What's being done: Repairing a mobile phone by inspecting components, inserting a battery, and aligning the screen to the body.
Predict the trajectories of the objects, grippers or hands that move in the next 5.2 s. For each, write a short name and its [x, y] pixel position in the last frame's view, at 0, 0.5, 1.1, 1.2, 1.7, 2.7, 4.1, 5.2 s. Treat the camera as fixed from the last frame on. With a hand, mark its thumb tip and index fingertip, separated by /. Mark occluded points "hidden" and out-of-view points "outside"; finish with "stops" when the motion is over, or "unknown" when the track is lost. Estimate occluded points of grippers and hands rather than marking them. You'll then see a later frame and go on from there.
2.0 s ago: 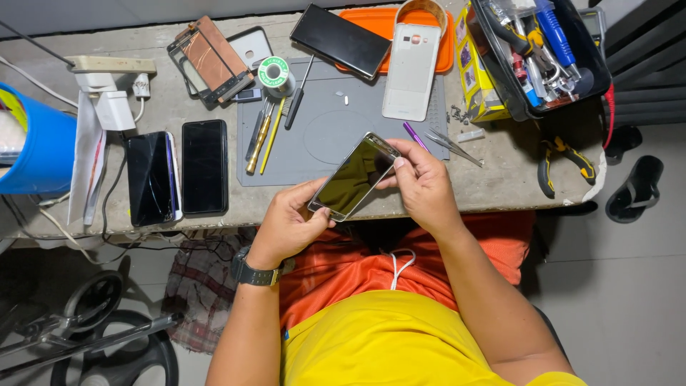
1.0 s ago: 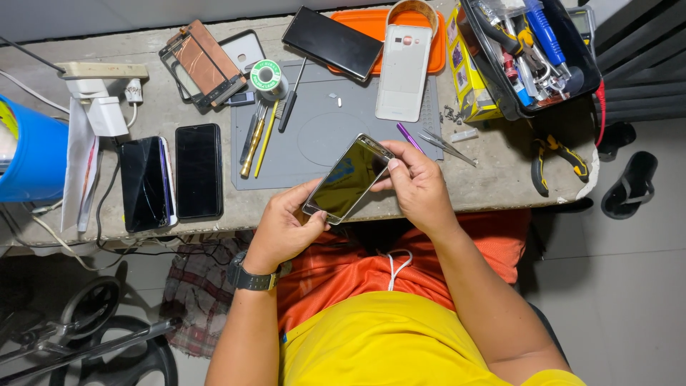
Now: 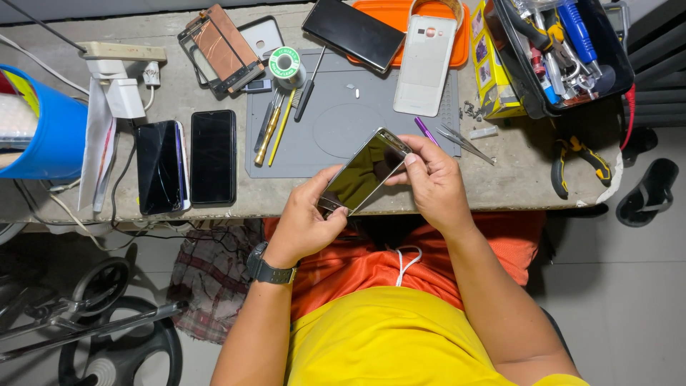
gold-framed Samsung smartphone without back cover: [364, 174] [365, 173] [364, 174] [364, 174] [364, 173] [365, 174] [370, 177] [408, 211]
left hand: [342, 213]/[353, 170] [344, 213]/[356, 171] [342, 212]/[354, 171] [342, 213]/[355, 171] [343, 213]/[355, 171] [342, 212]/[353, 170] [346, 214]/[354, 186] [345, 233]/[354, 213]
right hand: [411, 154]/[395, 136] [412, 155]/[396, 136] [412, 155]/[396, 137] [412, 155]/[396, 137] [412, 155]/[396, 137] [412, 155]/[396, 137] [422, 150]/[406, 130] [458, 196]/[449, 175]

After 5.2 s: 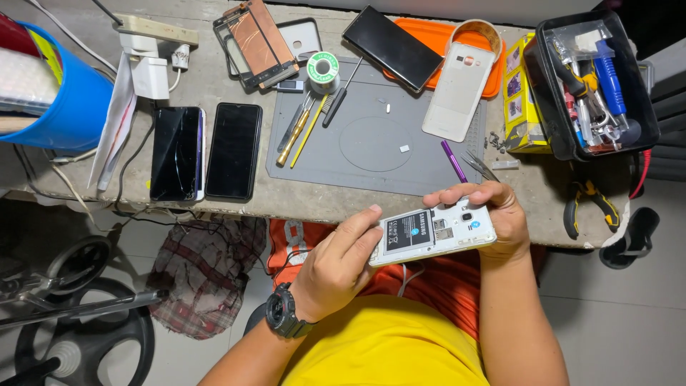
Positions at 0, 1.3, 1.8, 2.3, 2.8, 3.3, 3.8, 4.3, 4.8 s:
gold-framed Samsung smartphone without back cover: [431, 233] [402, 174] [403, 168] [398, 170] stops
left hand: [365, 246]/[378, 228] [373, 215]/[382, 206] [373, 206]/[382, 200] [372, 207]/[380, 205] [374, 209]/[382, 205] [373, 211]/[380, 209] stops
right hand: [481, 224]/[475, 202] [449, 162]/[444, 134] [450, 161]/[445, 135] [447, 165]/[443, 139] [446, 166]/[446, 137] stops

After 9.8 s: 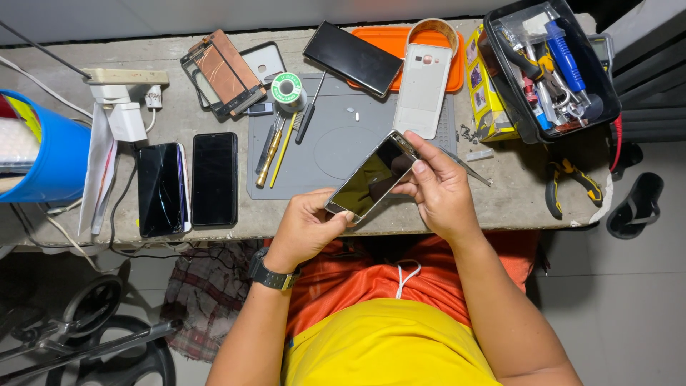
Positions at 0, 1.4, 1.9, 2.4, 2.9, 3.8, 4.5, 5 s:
gold-framed Samsung smartphone without back cover: [372, 177] [373, 171] [375, 168] [375, 170] [381, 185] [384, 189] [374, 179] [373, 179]
left hand: [350, 217]/[355, 216] [349, 211]/[350, 209] [350, 210]/[353, 206] [350, 209]/[351, 209] [357, 218]/[366, 208] [356, 225]/[365, 211] [348, 215]/[355, 198] [346, 215]/[354, 200]

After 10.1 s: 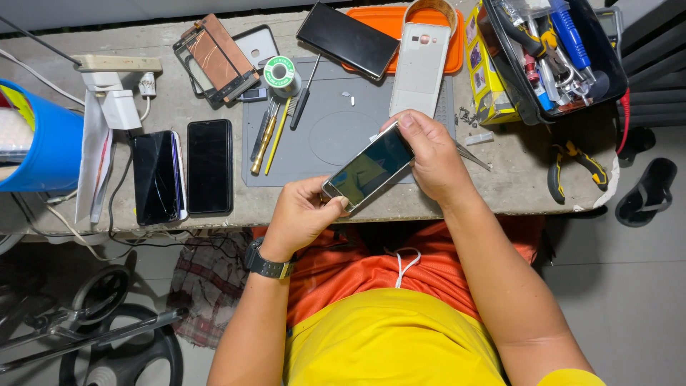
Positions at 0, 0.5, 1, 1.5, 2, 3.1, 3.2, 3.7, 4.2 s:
gold-framed Samsung smartphone without back cover: [370, 167] [370, 167] [369, 168] [372, 174] [372, 174] [372, 167] [368, 164] [352, 143] [337, 133]
left hand: [341, 203]/[349, 181] [343, 204]/[348, 181] [340, 205]/[348, 182] [346, 210]/[354, 194] [346, 210]/[355, 196] [346, 204]/[352, 187] [344, 201]/[349, 185] [334, 194]/[339, 175] [328, 187]/[326, 169]
right hand: [405, 115]/[386, 127] [406, 116]/[386, 127] [407, 116]/[387, 128] [408, 120]/[387, 132] [410, 120]/[389, 130] [416, 111]/[393, 114] [418, 110]/[394, 109] [393, 172]/[390, 149] [352, 200]/[357, 163]

